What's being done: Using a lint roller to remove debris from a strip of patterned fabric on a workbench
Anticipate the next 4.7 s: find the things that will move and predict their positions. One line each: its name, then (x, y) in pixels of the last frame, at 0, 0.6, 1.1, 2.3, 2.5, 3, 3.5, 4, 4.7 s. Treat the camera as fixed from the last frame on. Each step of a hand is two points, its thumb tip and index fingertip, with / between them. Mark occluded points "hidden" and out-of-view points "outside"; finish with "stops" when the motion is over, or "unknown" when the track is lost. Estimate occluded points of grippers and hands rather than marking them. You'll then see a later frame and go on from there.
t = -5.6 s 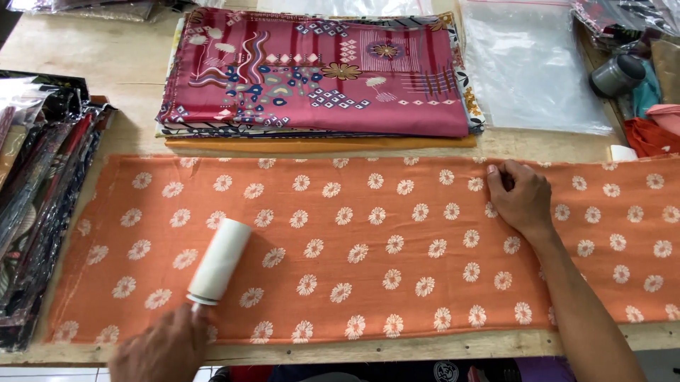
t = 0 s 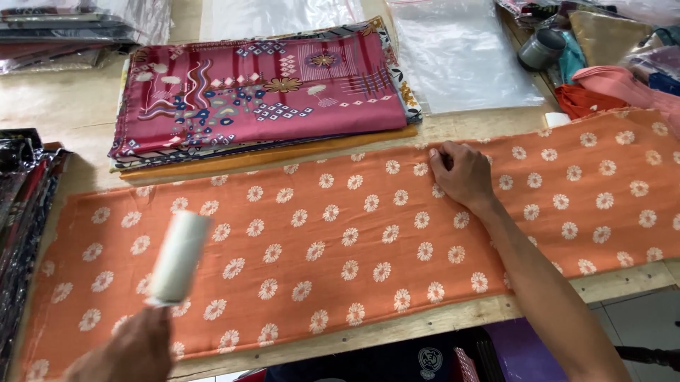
white lint roller: (176, 264) (128, 226) (84, 215) (206, 217) (230, 227) (59, 222) (190, 230) (45, 233) (102, 222)
left hand: (177, 305)/(170, 326) (126, 262)/(117, 293) (93, 269)/(92, 273) (196, 258)/(181, 289) (218, 261)/(201, 287) (62, 247)/(58, 287) (175, 266)/(162, 299) (49, 262)/(48, 297) (104, 257)/(96, 294)

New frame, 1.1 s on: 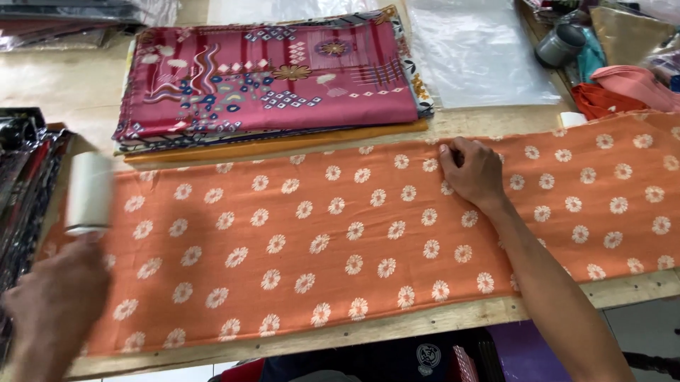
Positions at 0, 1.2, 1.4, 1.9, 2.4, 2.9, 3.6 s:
white lint roller: (88, 199) (211, 207) (235, 218) (64, 206) (195, 219) (49, 216) (106, 208)
left hand: (96, 255)/(95, 259) (200, 248)/(184, 279) (222, 252)/(204, 277) (66, 232)/(61, 271) (179, 255)/(165, 288) (53, 246)/(51, 281) (108, 243)/(99, 280)

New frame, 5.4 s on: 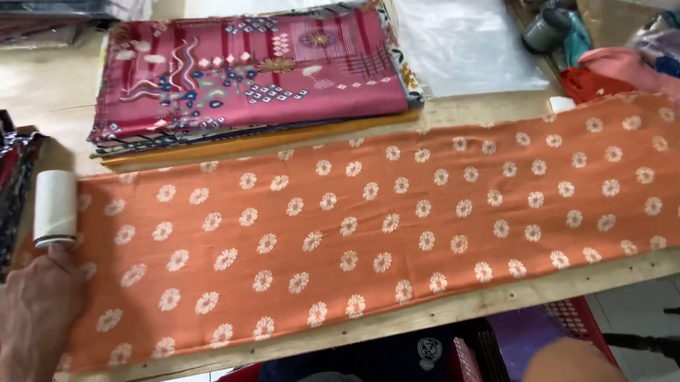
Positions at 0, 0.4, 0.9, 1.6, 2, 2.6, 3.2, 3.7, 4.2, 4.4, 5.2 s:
white lint roller: (55, 214) (215, 216) (63, 213) (203, 218) (66, 211) (174, 223) (45, 216) (195, 231) (42, 227) (119, 211) (32, 224)
left hand: (61, 245)/(62, 280) (202, 259)/(184, 289) (67, 246)/(61, 271) (193, 253)/(174, 273) (58, 245)/(56, 283) (155, 257)/(141, 280) (44, 246)/(45, 279) (186, 265)/(163, 286) (47, 258)/(48, 294) (124, 254)/(112, 283) (34, 253)/(47, 279)
right hand: (506, 305)/(398, 362) (468, 139)/(456, 162) (447, 134)/(459, 152) stops

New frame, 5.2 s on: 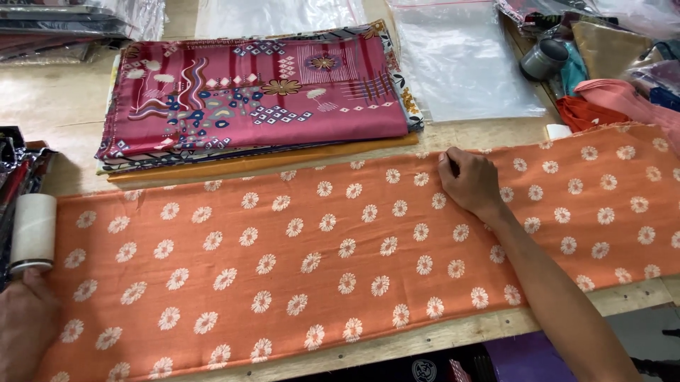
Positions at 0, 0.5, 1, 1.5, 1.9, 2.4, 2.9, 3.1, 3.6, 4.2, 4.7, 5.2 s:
white lint roller: (33, 239) (215, 246) (43, 225) (195, 241) (38, 232) (167, 246) (47, 245) (36, 244) (174, 250) (88, 235) (124, 240) (84, 230)
left hand: (34, 269)/(44, 293) (202, 282)/(181, 298) (46, 263)/(53, 278) (175, 283)/(158, 310) (42, 270)/(40, 290) (154, 291)/(138, 323) (48, 279)/(46, 317) (38, 279)/(43, 316) (162, 290)/(142, 314) (88, 280)/(84, 315) (120, 279)/(104, 314) (92, 279)/(98, 306)

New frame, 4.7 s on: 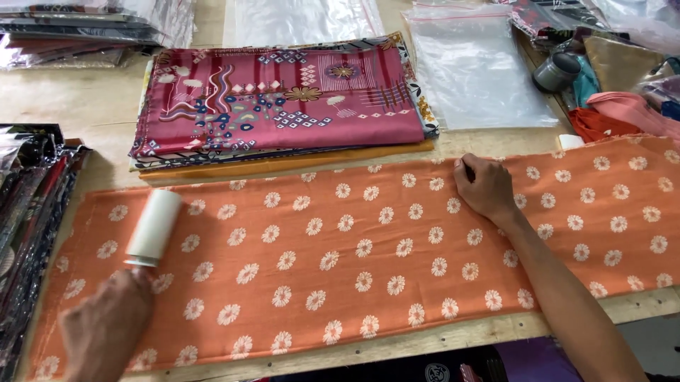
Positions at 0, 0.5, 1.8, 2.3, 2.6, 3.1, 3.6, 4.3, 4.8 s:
white lint roller: (151, 233) (117, 222) (87, 227) (259, 237) (174, 225) (188, 204) (243, 202) (107, 202) (185, 250)
left hand: (146, 271)/(130, 304) (123, 269)/(126, 295) (97, 265)/(91, 288) (244, 279)/(227, 290) (167, 262)/(155, 282) (184, 246)/(177, 271) (230, 243)/(217, 253) (115, 243)/(107, 270) (181, 298)/(163, 310)
right hand: (460, 162)/(471, 178) (461, 162)/(472, 178) (463, 214)/(441, 207) unknown

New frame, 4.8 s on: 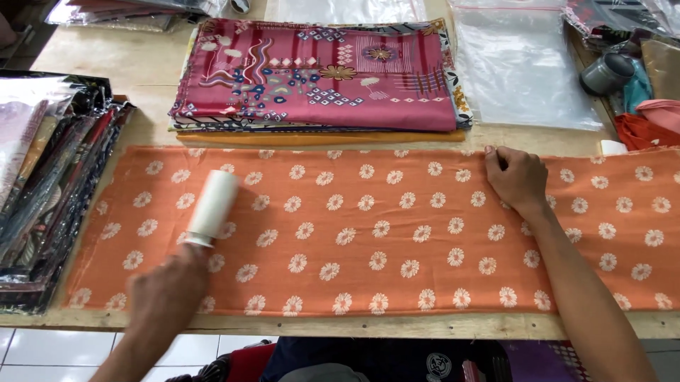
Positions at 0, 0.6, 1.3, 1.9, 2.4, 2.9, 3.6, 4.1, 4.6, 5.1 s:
white lint roller: (209, 213) (197, 240) (73, 260) (197, 192) (185, 183) (127, 178) (275, 163) (271, 221) (294, 238) (294, 257)
left hand: (201, 258)/(184, 267) (184, 280)/(168, 302) (76, 295)/(67, 328) (189, 231)/(170, 246) (177, 226)/(165, 251) (128, 219)/(115, 239) (259, 210)/(286, 232) (303, 274)/(330, 264) (245, 238)/(253, 190) (273, 244)/(280, 209)
right hand: (490, 148)/(503, 176) (489, 148)/(503, 176) (487, 147)/(500, 175) (490, 149)/(504, 176) (491, 149)/(505, 176) (491, 149)/(504, 176) (366, 225)/(355, 231) (319, 292)/(322, 286) (315, 317)/(323, 318) (280, 318)/(299, 310)

